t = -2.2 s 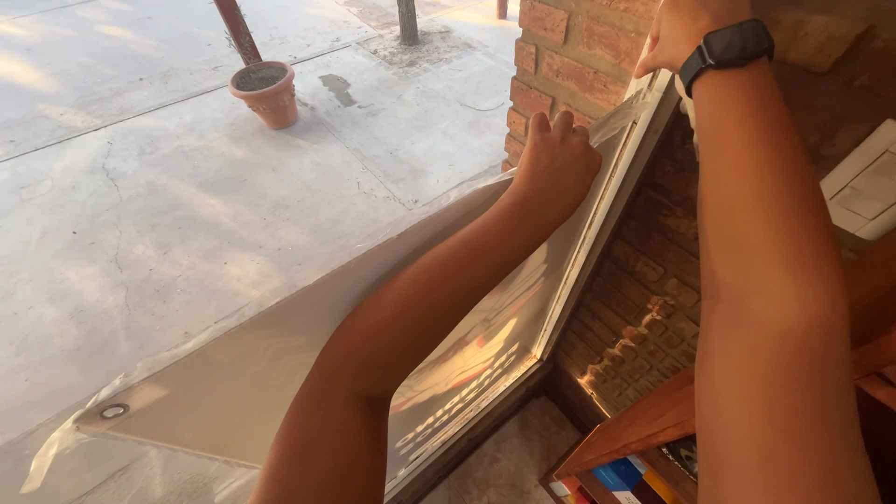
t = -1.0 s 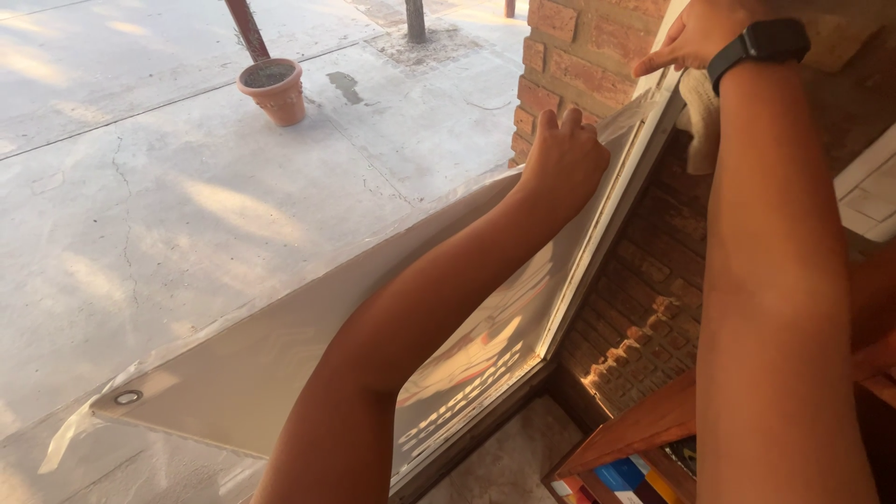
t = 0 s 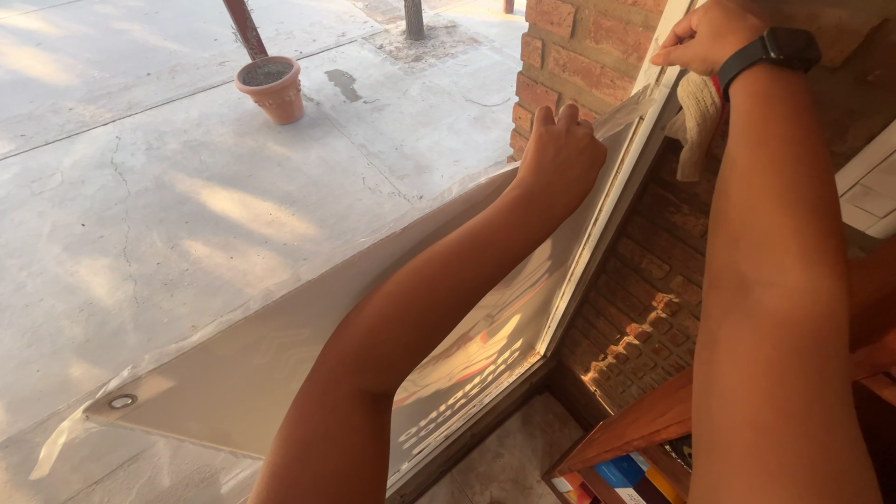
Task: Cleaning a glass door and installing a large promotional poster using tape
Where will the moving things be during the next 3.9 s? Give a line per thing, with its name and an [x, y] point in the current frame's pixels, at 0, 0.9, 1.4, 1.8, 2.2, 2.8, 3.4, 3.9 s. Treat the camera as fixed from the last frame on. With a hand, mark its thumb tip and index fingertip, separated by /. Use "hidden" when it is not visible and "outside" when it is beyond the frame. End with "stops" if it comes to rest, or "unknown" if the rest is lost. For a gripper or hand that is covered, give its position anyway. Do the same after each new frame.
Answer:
white cloth with red stripe: [697, 120] [705, 122] [698, 112] [689, 110] [665, 135] [641, 157] [638, 172] [637, 203]
right hand: [648, 61]/[667, 60] [645, 59]/[681, 56] [643, 50]/[670, 57] [643, 47]/[666, 55] [662, 44]/[671, 69] [673, 63]/[667, 86] [672, 83]/[665, 109] [677, 117]/[667, 137]

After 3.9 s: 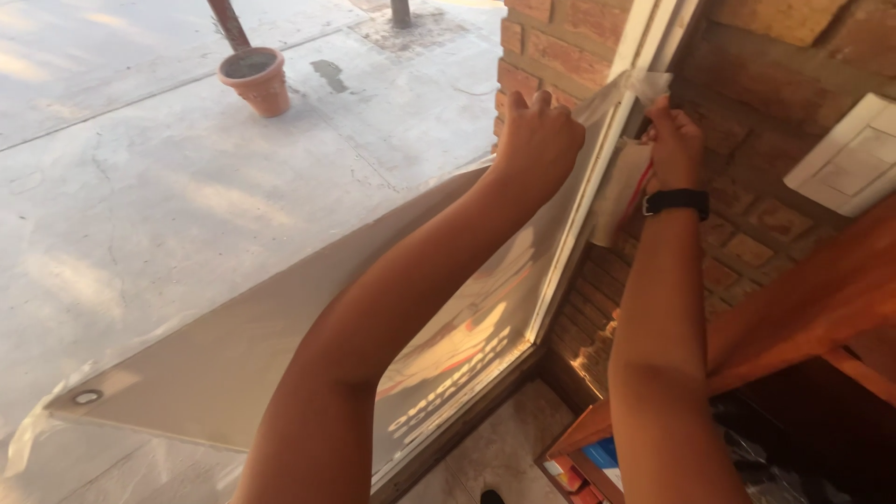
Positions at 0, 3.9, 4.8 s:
large gray sneaker poster: [417, 329] [370, 455] [343, 487]
left hand: [551, 137]/[558, 149] outside outside

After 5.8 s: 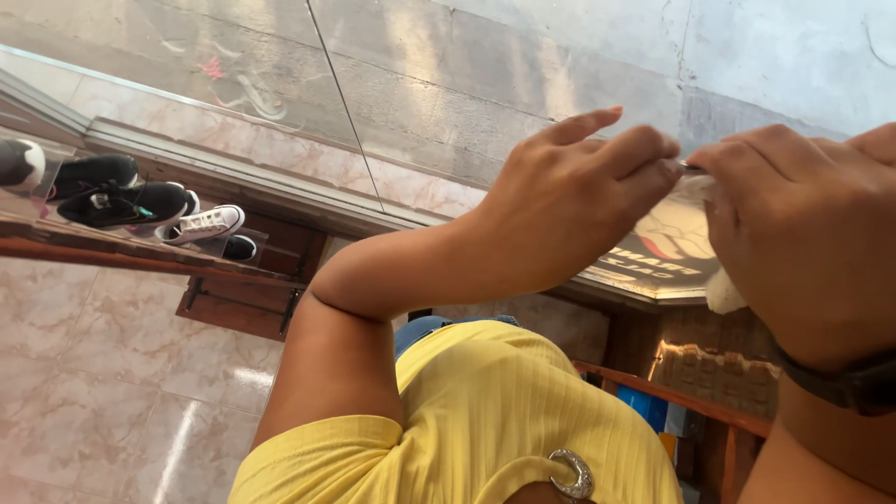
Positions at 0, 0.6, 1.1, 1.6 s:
large gray sneaker poster: [669, 238] [643, 196] [634, 201] [634, 213]
white cloth with red stripe: [725, 287] [709, 278] [700, 272] [698, 319]
left hand: [650, 171]/[673, 163] [557, 160]/[559, 128] [546, 137]/[549, 147] [543, 170]/[545, 175]
right hand: [745, 170]/[699, 154] [744, 198]/[701, 171] [739, 183]/[699, 164] [703, 255]/[698, 221]

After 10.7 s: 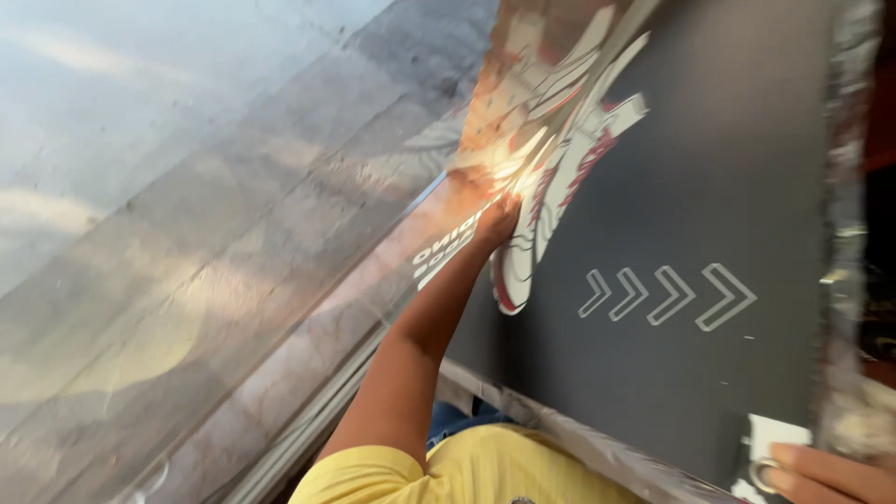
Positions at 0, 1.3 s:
white cloth with red stripe: [857, 413] [820, 472]
left hand: [518, 195]/[516, 195] [442, 285]/[439, 302]
right hand: outside/[780, 456] outside/[786, 423]

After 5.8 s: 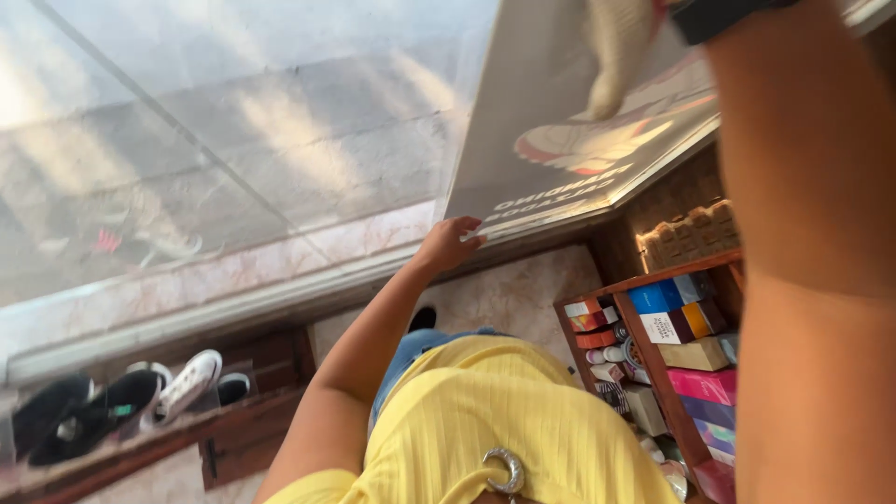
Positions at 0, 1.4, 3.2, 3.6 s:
large gray sneaker poster: [588, 112] [538, 109] stops
white cloth with red stripe: hidden [668, 184] outside hidden
left hand: [481, 240]/[479, 219] [527, 220]/[549, 220] [667, 382]/[669, 371] [555, 358]/[548, 352]

